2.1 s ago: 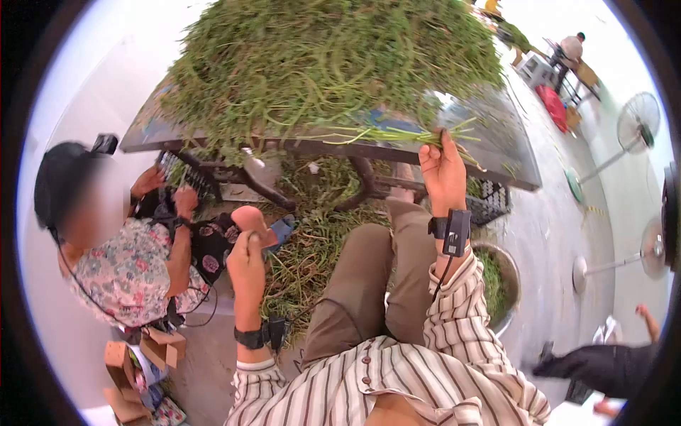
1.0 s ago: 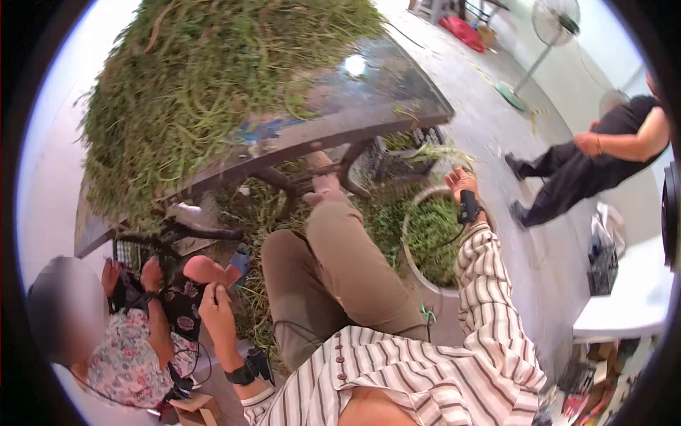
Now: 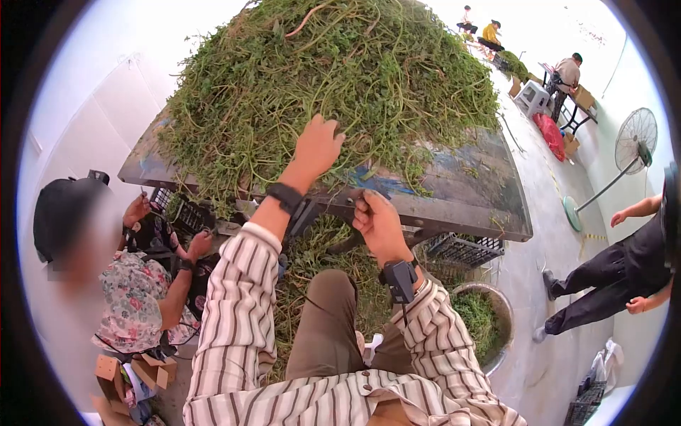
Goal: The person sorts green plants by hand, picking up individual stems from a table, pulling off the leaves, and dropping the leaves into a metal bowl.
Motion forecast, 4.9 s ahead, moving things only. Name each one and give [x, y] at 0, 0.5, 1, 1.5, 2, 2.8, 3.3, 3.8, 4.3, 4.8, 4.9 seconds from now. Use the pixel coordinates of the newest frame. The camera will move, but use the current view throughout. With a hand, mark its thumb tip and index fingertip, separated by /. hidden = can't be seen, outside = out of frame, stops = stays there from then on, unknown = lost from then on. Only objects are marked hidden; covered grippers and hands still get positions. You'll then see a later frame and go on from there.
green plant stem: hidden [347, 115] [347, 170] [380, 159] [363, 171] [338, 151] [365, 188] [375, 205] [372, 189] [398, 204] [390, 207]
left hand: [341, 135]/[335, 128] [335, 148]/[334, 148] [335, 188]/[334, 171] [327, 160]/[323, 144] [326, 144]/[330, 150] [328, 162]/[331, 153] [345, 201]/[345, 196] [321, 217]/[324, 209] [361, 208]/[359, 204] [304, 224]/[302, 228] [315, 222]/[317, 224]
right hand: [369, 192]/[358, 193] [384, 184]/[372, 185] [391, 179]/[379, 176] [441, 178]/[431, 172] [417, 179]/[407, 179] [353, 196]/[343, 187] [368, 185]/[360, 184] [401, 177]/[392, 178] [381, 180]/[371, 182] [423, 173]/[413, 177] [411, 176]/[402, 181]

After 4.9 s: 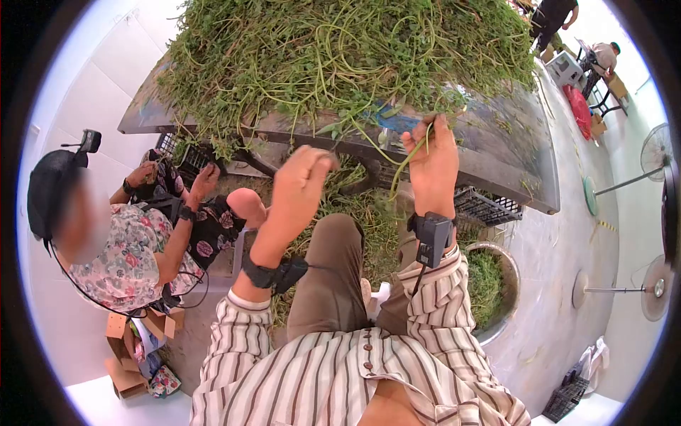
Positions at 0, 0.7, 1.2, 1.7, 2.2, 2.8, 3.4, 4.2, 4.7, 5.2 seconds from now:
green plant stem: [415, 149] [408, 124] [397, 132] [411, 142] [415, 141] [401, 154] [423, 137] [331, 151] [322, 146] [534, 224]
handful of plucked leaves: hidden hidden hidden hidden hidden hidden [268, 225] hidden hidden [227, 199]
left hand: [325, 160]/[328, 162] [367, 136]/[380, 118] [298, 119]/[304, 109] [349, 156]/[351, 166] [386, 186]/[376, 184] [299, 232]/[292, 235] [263, 206]/[272, 215] [296, 149]/[316, 125] [315, 144]/[314, 144] [218, 171]/[226, 176]
right hand: [443, 117]/[432, 121] [398, 125]/[389, 130] [400, 122]/[395, 124] [424, 122]/[420, 127] [422, 125]/[421, 135] [431, 121]/[422, 120] [435, 119]/[428, 121] [341, 168]/[338, 154] [324, 169]/[324, 157] [548, 228]/[544, 219]

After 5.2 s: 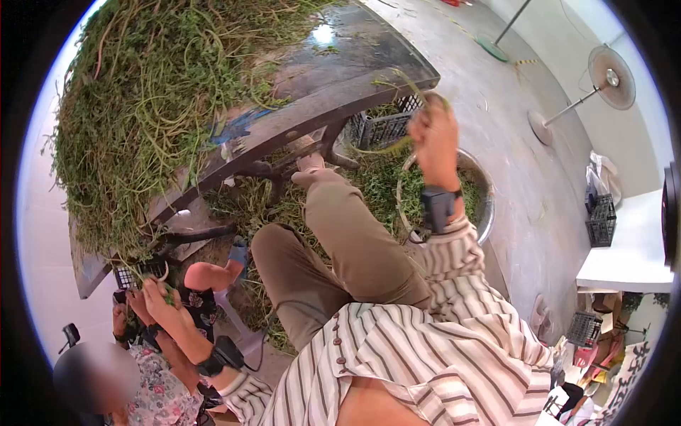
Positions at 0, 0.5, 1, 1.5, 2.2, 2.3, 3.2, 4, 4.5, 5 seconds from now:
handful of plucked leaves: [165, 294] [210, 289] [217, 268] [241, 227] hidden hidden hidden hidden hidden hidden
green plant stem with pink root: hidden hidden hidden hidden hidden hidden hidden [145, 63] [211, 131] [223, 94]
left hand: [144, 280]/[152, 279] [189, 273]/[200, 275] [200, 251]/[209, 251] [219, 211]/[229, 212] [452, 217]/[441, 168] [412, 215]/[405, 165] [151, 131]/[154, 122] [120, 79]/[123, 76] [200, 172]/[199, 156] [224, 173]/[223, 160]
right hand: [432, 104]/[423, 98] [450, 183]/[448, 184] [418, 189]/[414, 191] [453, 229]/[450, 230] [505, 209]/[499, 208] [509, 195]/[502, 194] [213, 139]/[206, 144] [217, 126]/[209, 132] [218, 107]/[203, 113] [229, 94]/[215, 101]

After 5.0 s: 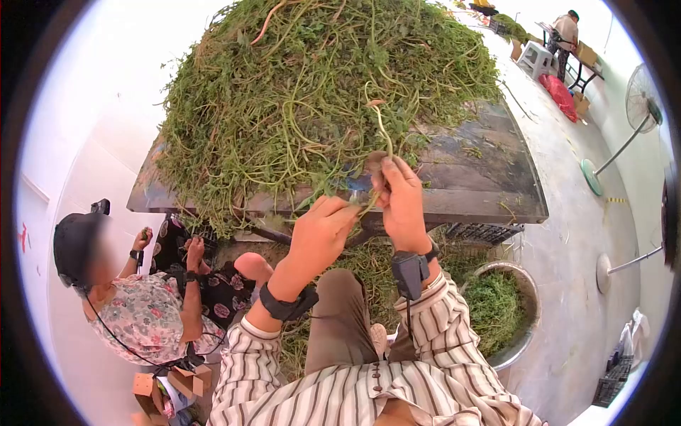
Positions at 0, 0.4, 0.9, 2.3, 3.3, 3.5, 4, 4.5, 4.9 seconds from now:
green plant stem with pink root: [385, 154] [362, 177] [326, 184] [361, 168] [372, 183] [369, 182] [385, 207] [381, 200] [381, 208]
left hand: [353, 220]/[358, 209] [331, 225]/[331, 213] [278, 164]/[281, 169] [342, 209]/[335, 203] [337, 226]/[341, 219] [358, 219]/[355, 220] [323, 269]/[322, 275] [347, 226]/[352, 223] [345, 262]/[338, 265]
right hand: [391, 159]/[375, 156] [361, 176]/[349, 181] [323, 200]/[320, 210] [343, 181]/[339, 188] [387, 159]/[376, 169] [378, 161]/[367, 172] [420, 151]/[410, 161] [408, 154]/[399, 162] [407, 153]/[398, 161]

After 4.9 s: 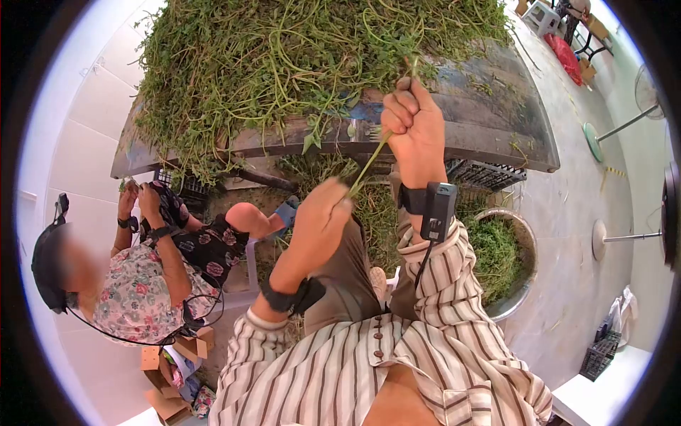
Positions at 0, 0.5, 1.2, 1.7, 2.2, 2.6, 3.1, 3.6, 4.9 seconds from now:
green plant stem with pink root: [388, 136] [347, 114] [288, 129] [299, 122] [317, 106] [317, 110] [321, 109] [304, 119] [335, 104]
handful of plucked leaves: hidden [261, 226] [262, 222] [263, 218] [313, 216] [388, 212] [529, 205] hidden hidden
left hand: [347, 200]/[339, 204] [250, 210]/[266, 215] [300, 175]/[303, 178] [252, 190]/[265, 198] [278, 231]/[277, 233] [271, 225]/[277, 232] [484, 233]/[510, 173] [262, 99]/[272, 79] [260, 205]/[264, 198]
right hand: [416, 78]/[407, 85] [354, 89]/[344, 105] [302, 146]/[301, 150] [307, 135]/[301, 146] [324, 123]/[317, 136] [322, 123]/[315, 135] [322, 121]/[317, 130] [311, 145]/[309, 158] [333, 113]/[326, 116]

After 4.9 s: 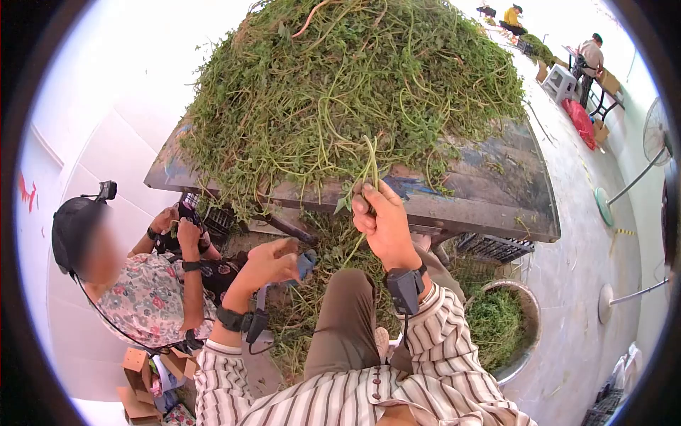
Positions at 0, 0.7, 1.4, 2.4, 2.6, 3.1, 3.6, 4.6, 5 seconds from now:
green plant stem with pink root: [371, 179] [394, 164] [399, 164] [364, 169] [355, 168] [344, 180] [345, 182] [353, 178] [343, 183]
leafy green plant stem: hidden hidden [345, 67] [338, 146] [325, 152] [321, 175] [301, 170] [311, 173] [303, 170]
left hand: [291, 252]/[295, 246] [320, 55]/[307, 39] [326, 118]/[325, 117] [308, 225]/[307, 202] [295, 196]/[288, 164] [306, 190]/[305, 175] [269, 178]/[267, 174] [288, 178]/[285, 170] [289, 168]/[286, 156]
right hand: [368, 186]/[362, 188] [390, 180]/[382, 184] [393, 174]/[385, 180] [359, 183]/[347, 189] [354, 187]/[345, 200] [344, 197]/[339, 213] [348, 199]/[343, 211] [357, 192]/[349, 210] [346, 197]/[343, 216]

